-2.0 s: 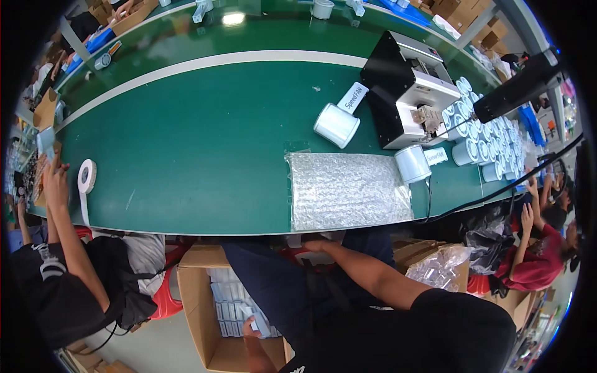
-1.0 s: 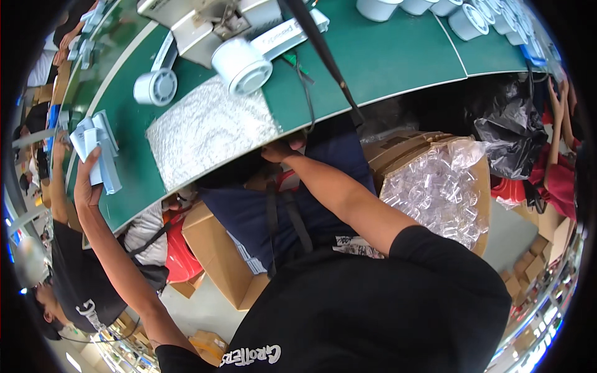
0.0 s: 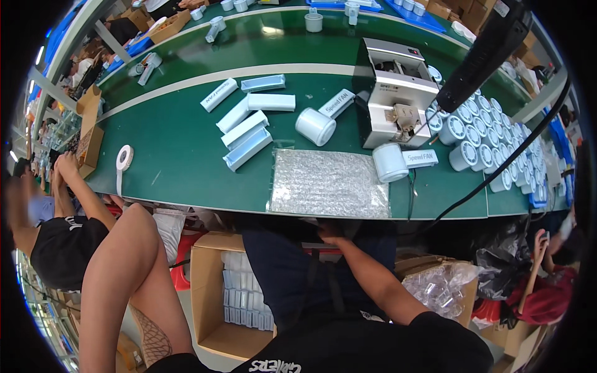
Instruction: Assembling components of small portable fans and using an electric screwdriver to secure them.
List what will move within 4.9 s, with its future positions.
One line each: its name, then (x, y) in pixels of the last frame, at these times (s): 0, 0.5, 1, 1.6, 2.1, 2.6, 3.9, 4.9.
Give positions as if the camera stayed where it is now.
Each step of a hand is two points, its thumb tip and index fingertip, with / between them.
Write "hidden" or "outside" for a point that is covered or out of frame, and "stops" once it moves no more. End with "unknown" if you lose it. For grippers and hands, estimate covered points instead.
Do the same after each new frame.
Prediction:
light blue portable fan: (323, 119) (323, 119) (323, 119) (282, 130) (278, 140) (293, 136) (333, 149) (349, 145)
black electric screwdriver: (485, 54) (485, 54) (485, 54) (485, 54) (485, 54) (485, 54) (470, 79) (492, 82)
left hand: (215, 330)/(229, 310) outside outside (289, 155)/(272, 130) (295, 167)/(266, 132) (309, 161)/(285, 131) (343, 180)/(329, 142) (348, 177)/(339, 140)
right hand: (317, 230)/(318, 230) (323, 237)/(323, 235) (332, 240)/(333, 235) (350, 225)/(348, 227) (360, 225)/(359, 219) (420, 185)/(420, 171) unknown

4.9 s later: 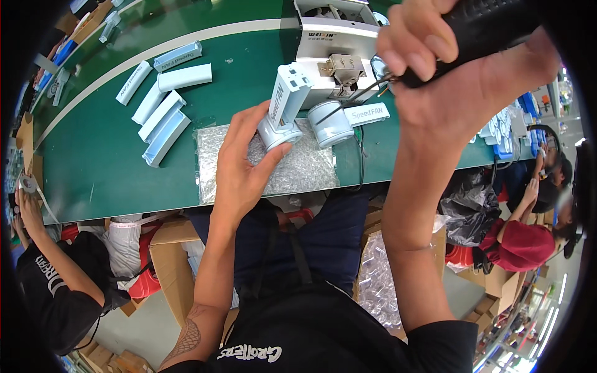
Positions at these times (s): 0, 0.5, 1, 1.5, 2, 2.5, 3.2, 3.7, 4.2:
black electric screwdriver: (476, 33) (374, 22) (375, 15) (431, 16) (478, 35) (379, 31) (367, 22) (342, 27) (434, 10)

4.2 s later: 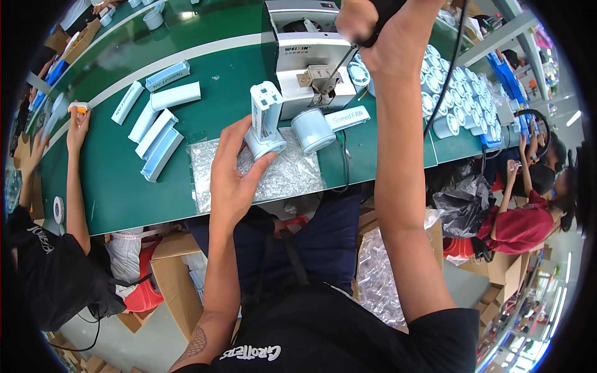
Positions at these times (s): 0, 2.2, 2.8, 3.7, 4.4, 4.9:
light blue portable fan: (266, 122) (278, 117) (96, 153) stops
light blue portable fan: (325, 127) (325, 127) (325, 127) (327, 123) (289, 123) (290, 124)
black electric screwdriver: (384, 14) (371, 3) (467, 41) (434, 16) (399, 24) (426, 53)
left hand: (272, 156)/(253, 117) (271, 151)/(248, 113) (241, 218)/(243, 186) (314, 157)/(314, 123) (294, 156)/(280, 119) (293, 155)/(278, 120)
right hand: outside outside/(332, 11) (481, 48)/(420, 50) unknown

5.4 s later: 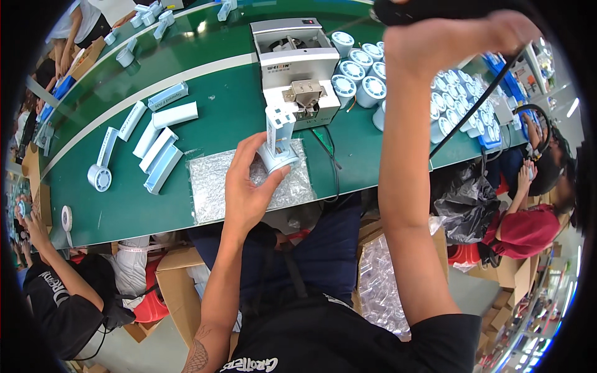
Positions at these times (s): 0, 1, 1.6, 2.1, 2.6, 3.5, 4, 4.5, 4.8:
light blue portable fan: (279, 140) (280, 138) (283, 136) (282, 137) (279, 147) (285, 132) (280, 132) (278, 140) (263, 142)
black electric screwdriver: (438, 9) (345, 38) (344, 61) (319, 65) (272, 60) (368, 59) (313, 87) (393, 92) (430, 99)

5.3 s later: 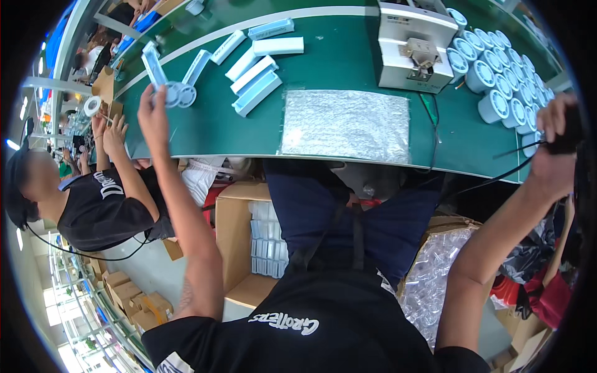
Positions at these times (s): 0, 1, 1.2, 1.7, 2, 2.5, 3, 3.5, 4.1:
light blue portable fan: (160, 78) (195, 76) stops
black electric screwdriver: (565, 129) (469, 29) stops
light blue fan handle shell: (278, 47) (278, 47) (278, 47) (278, 47) (305, 52) (286, 90) (343, 110) (385, 99) (344, 79)
light blue round fan head: hidden (537, 146) (537, 146) (537, 146) (537, 146) (537, 146) (528, 191) (412, 142) (387, 131)
left hand: (162, 90)/(155, 85) (230, 26)/(228, 13) (259, 19)/(275, 23) (324, 40)/(324, 22) (299, 62)/(306, 40) (291, 85)/(291, 67) (335, 93)/(346, 90) (405, 119)/(387, 95) (311, 45)/(332, 61)

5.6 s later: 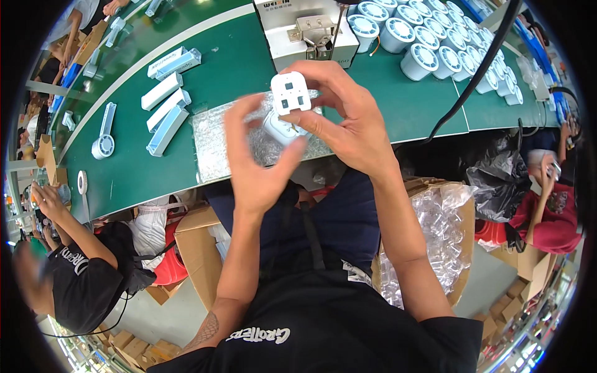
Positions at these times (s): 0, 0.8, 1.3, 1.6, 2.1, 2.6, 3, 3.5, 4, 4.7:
black electric screwdriver: hidden hidden hidden outside outside outside (336, 4) outside outside outside
light blue fan handle shell: (290, 96) (302, 105) (285, 87) (277, 78) (287, 75) (287, 71) (289, 71) (294, 70) (282, 80) (280, 81)
light blue round fan head: (283, 127) (292, 126) (296, 122) (290, 112) (286, 111) (285, 109) (287, 109) (291, 108) (286, 112) (286, 113)
left hand: (290, 135)/(257, 96) (308, 147)/(288, 101) (304, 138)/(283, 97) (300, 124)/(274, 87) (298, 122)/(277, 82) (299, 118)/(277, 83) (301, 119)/(279, 83) (302, 119)/(280, 82) (298, 124)/(276, 90) (298, 123)/(277, 89)
right hand: (289, 113)/(284, 69) (300, 122)/(286, 84) outside unknown

